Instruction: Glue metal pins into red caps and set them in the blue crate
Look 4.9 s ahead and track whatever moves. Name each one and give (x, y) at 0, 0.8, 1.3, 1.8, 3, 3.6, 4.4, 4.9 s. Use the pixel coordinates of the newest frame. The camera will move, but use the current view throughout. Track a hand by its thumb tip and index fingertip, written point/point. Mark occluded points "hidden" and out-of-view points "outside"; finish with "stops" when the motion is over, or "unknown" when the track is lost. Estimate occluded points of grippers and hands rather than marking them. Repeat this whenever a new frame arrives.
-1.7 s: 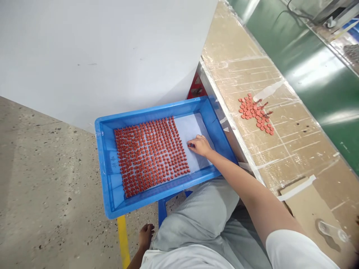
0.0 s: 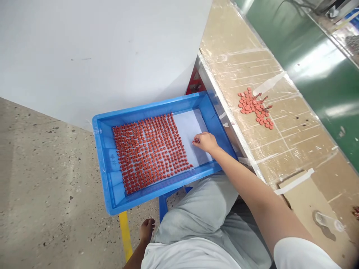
red cap with metal pin: (195, 141) (190, 153) (190, 156) (191, 155) (192, 157) (190, 162) stops
red cap with metal pin: (197, 141) (197, 141) (197, 141) (197, 141) (197, 141) (198, 141) (191, 155) (190, 156)
right hand: (194, 143)/(196, 140) (191, 154)/(190, 154) (191, 158)/(189, 155) (191, 159)/(188, 155) (196, 160)/(191, 157) (196, 145)/(197, 143) (194, 157)/(189, 156) (193, 158)/(189, 157)

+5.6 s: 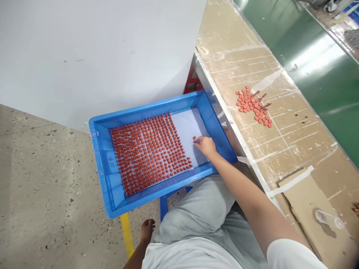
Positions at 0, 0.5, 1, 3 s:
red cap with metal pin: (195, 142) (192, 145) (188, 154) (187, 155)
red cap with metal pin: (199, 141) (199, 141) (199, 141) (188, 150)
right hand: (195, 144)/(196, 141) (192, 148)/(190, 146) (191, 154)/(187, 154) (190, 152)/(186, 150)

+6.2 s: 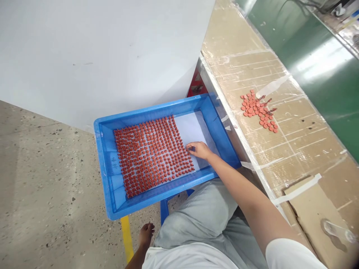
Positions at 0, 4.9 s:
right hand: (191, 151)/(186, 148) outside

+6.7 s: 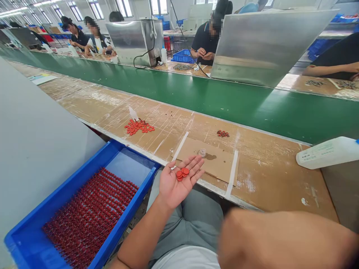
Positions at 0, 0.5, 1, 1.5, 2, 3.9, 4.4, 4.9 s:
handful of red caps: (181, 174) (184, 176) (185, 177) hidden hidden (179, 150) (181, 152) (181, 153)
single red cap: hidden (190, 172) (195, 167) (204, 169) (208, 171) (184, 139) stops
left hand: (178, 161)/(194, 155) (178, 160)/(199, 157) (186, 166)/(197, 161) unknown

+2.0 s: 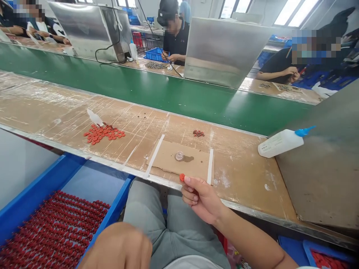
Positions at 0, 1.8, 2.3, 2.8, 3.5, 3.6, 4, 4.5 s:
single red cap: (182, 178) (158, 144) (160, 145) stops
small metal pin: hidden hidden hidden (206, 134) (183, 147) (183, 147) (181, 149) (179, 150)
left hand: (109, 236)/(113, 254) (155, 144)/(158, 141) (158, 149)/(158, 142) (157, 150)/(157, 144) (159, 150)/(159, 145) stops

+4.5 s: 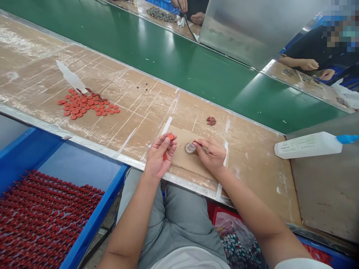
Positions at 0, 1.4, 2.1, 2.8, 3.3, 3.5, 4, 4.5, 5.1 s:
handful of red caps: (165, 156) (185, 171) hidden hidden hidden hidden hidden hidden hidden
single red cap: (170, 137) (191, 150) (190, 151) (191, 152) (193, 150) (194, 151) (196, 152) stops
small metal pin: (194, 142) (201, 149) (197, 150) (197, 151) (199, 149) (200, 149) (203, 150) stops
left hand: (169, 139)/(169, 135) (190, 153)/(191, 148) (189, 152)/(189, 148) (189, 153)/(189, 149) (193, 156)/(192, 150) (194, 156)/(193, 150) (196, 156)/(193, 154) (197, 158)/(194, 154) (195, 156)/(194, 154)
right hand: (196, 146)/(195, 143) (200, 155)/(204, 148) (197, 157)/(201, 149) (197, 157)/(200, 151) (198, 156)/(202, 151) (200, 154)/(202, 151) (200, 155)/(205, 151) (201, 156)/(206, 150) (204, 154)/(208, 146)

